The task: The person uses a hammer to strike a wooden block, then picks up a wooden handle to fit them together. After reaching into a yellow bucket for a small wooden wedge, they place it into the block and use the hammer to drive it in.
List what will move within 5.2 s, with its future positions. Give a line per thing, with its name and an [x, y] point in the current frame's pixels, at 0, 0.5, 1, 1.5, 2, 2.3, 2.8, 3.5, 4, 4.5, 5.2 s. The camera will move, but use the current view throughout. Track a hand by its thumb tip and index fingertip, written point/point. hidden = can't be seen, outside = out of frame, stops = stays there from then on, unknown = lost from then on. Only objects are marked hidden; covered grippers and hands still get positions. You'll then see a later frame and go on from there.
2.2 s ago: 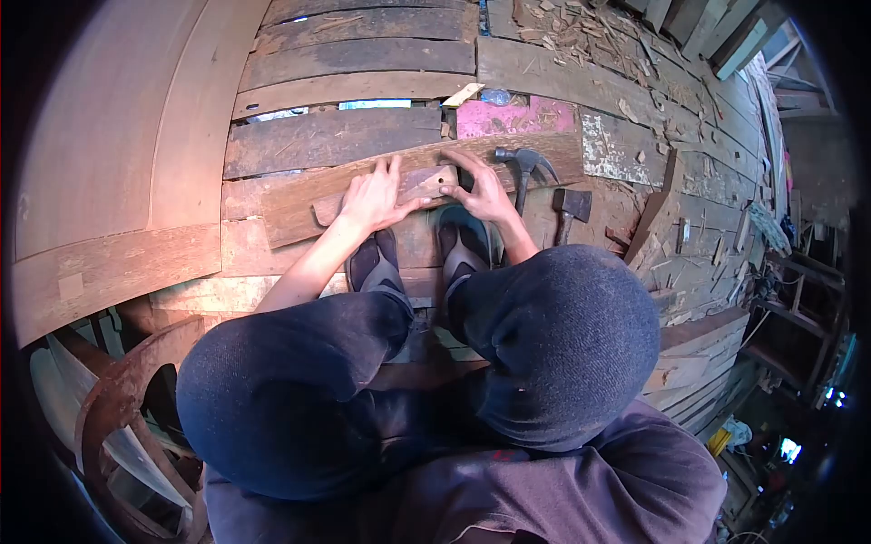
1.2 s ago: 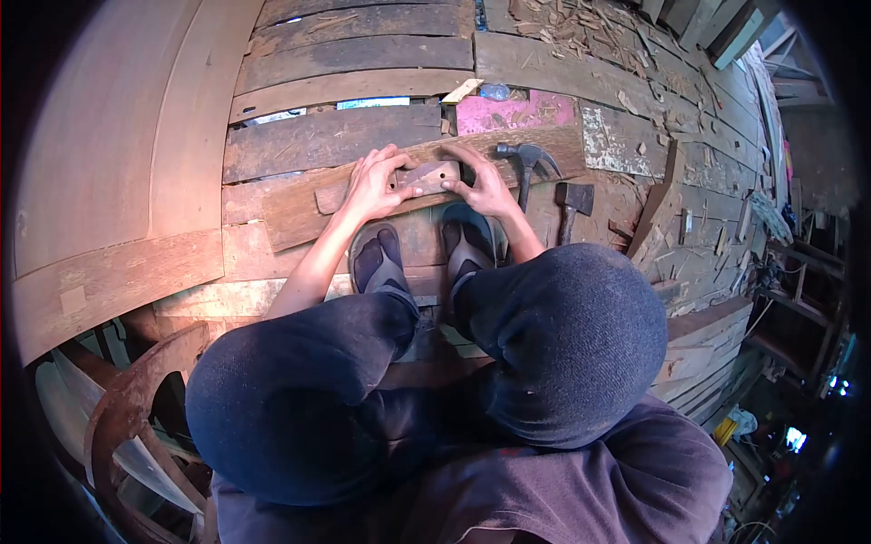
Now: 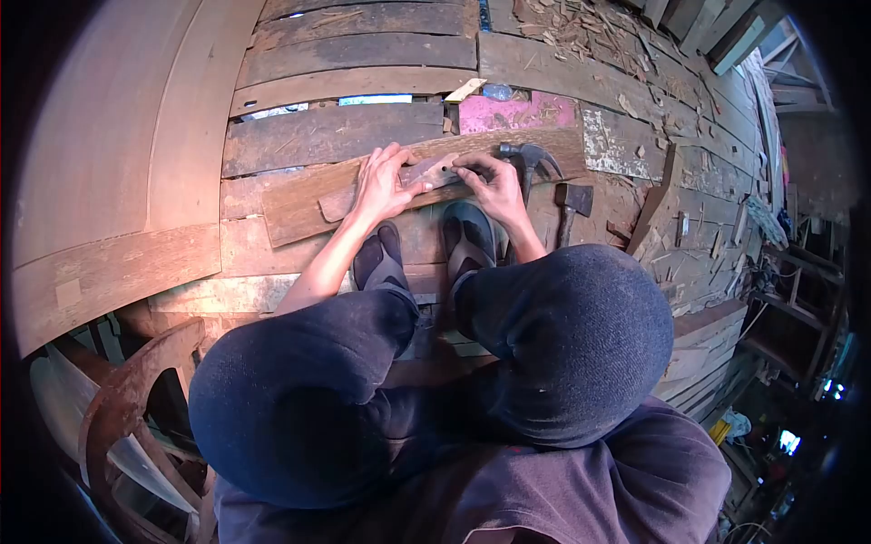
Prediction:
left hand: [429, 190]/[410, 162] [430, 189]/[411, 162] [426, 190]/[413, 165] [429, 186]/[413, 156] [427, 186]/[412, 160] [426, 187]/[414, 163] [423, 203]/[419, 184] [419, 177]/[408, 172] [419, 183]/[411, 176] [422, 190]/[414, 185] [422, 190]/[415, 185]
right hand: [461, 169]/[457, 162] [449, 180]/[447, 172] [447, 179]/[450, 175] [445, 183]/[447, 177] [447, 188]/[446, 181] [446, 187]/[446, 181] [448, 193]/[449, 189] [470, 163]/[473, 159] [465, 175]/[469, 169] [456, 177]/[457, 171] [447, 208]/[449, 200]

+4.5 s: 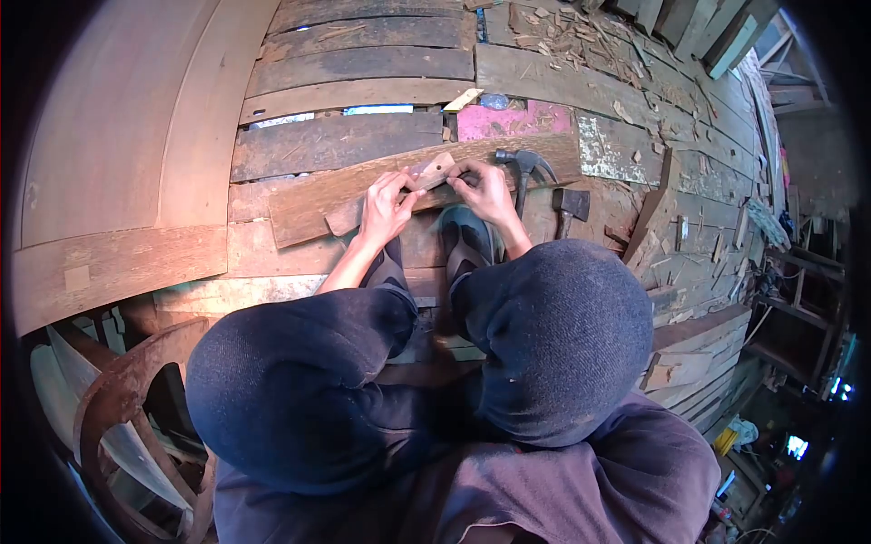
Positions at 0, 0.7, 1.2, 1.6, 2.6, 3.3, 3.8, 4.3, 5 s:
left hand: [421, 193]/[412, 189] [420, 193]/[413, 188] [421, 194]/[412, 186] [421, 197]/[429, 181] [421, 201]/[429, 185] [427, 198]/[429, 183] [428, 194]/[428, 187] [430, 188]/[424, 179] [428, 186]/[423, 178]
right hand: [453, 180]/[453, 174] [444, 209]/[446, 202] [445, 202]/[443, 187] [448, 194]/[447, 184] [443, 189]/[444, 182] [443, 191]/[444, 182] [444, 189]/[443, 181] [444, 187]/[444, 182] [471, 176]/[473, 169]

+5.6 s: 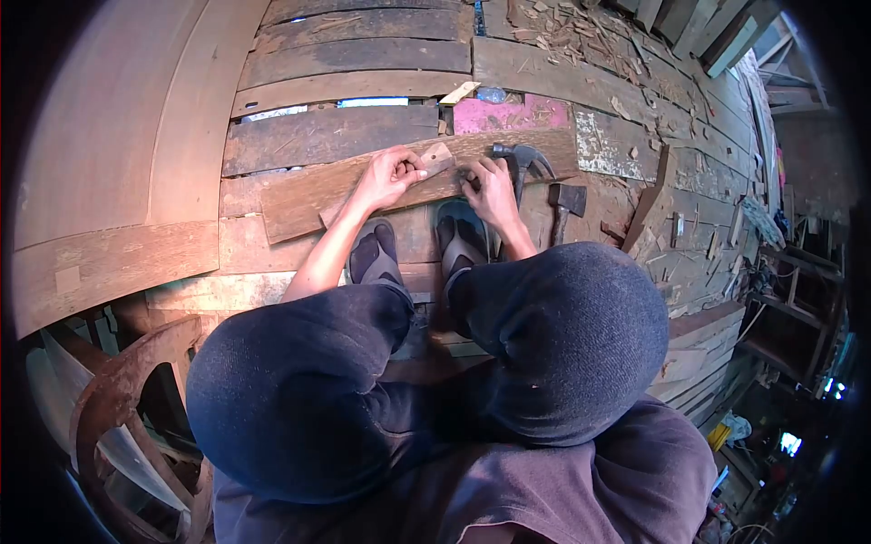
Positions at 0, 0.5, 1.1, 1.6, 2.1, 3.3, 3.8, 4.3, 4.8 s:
left hand: [423, 175]/[418, 169] [425, 178]/[420, 171] [416, 194]/[412, 171] [422, 199]/[418, 169] [424, 197]/[417, 174] [424, 186]/[417, 158] [399, 205]/[423, 185] [402, 176]/[405, 154] [399, 173]/[401, 154]
right hand: [466, 183]/[467, 170] [448, 178]/[442, 164] [434, 189]/[446, 183] [435, 188]/[444, 182] [440, 190]/[441, 184] [442, 186]/[433, 152] [440, 183]/[436, 154] [437, 159]/[428, 132] [428, 156]/[418, 144]

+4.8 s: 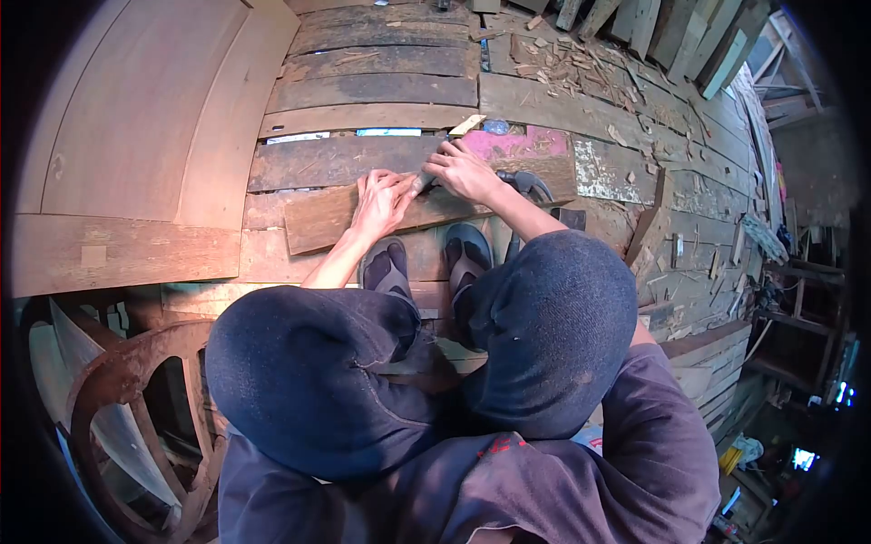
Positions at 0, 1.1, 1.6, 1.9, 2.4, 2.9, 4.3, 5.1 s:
right hand: [438, 179]/[429, 168] [442, 193]/[439, 185] [489, 193]/[488, 174] [489, 214]/[484, 198] [474, 206]/[475, 201] [469, 193]/[472, 184] [430, 161]/[429, 157] [432, 176]/[432, 171]

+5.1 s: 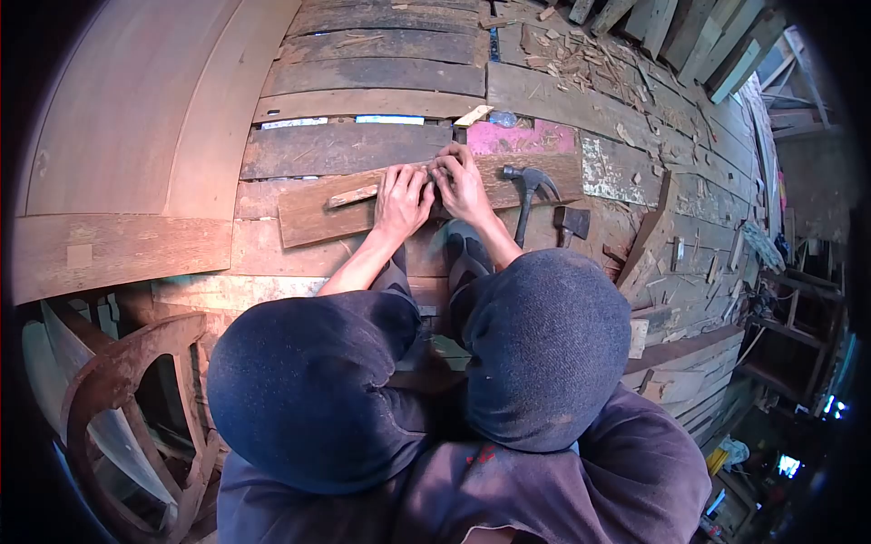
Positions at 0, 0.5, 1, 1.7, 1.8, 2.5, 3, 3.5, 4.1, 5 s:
black claw hammer: [527, 204] [527, 204] [527, 204] [527, 204] [527, 204] [527, 204] [526, 203] [531, 203] [468, 193] [475, 192]
right hand: [437, 170]/[437, 165] [436, 172]/[439, 165] [436, 176]/[437, 168] [436, 177]/[436, 164] [435, 178]/[439, 166] [465, 172]/[473, 157] [514, 234]/[525, 243] [514, 237]/[514, 238] [486, 238]/[497, 230] [489, 233]/[499, 235]

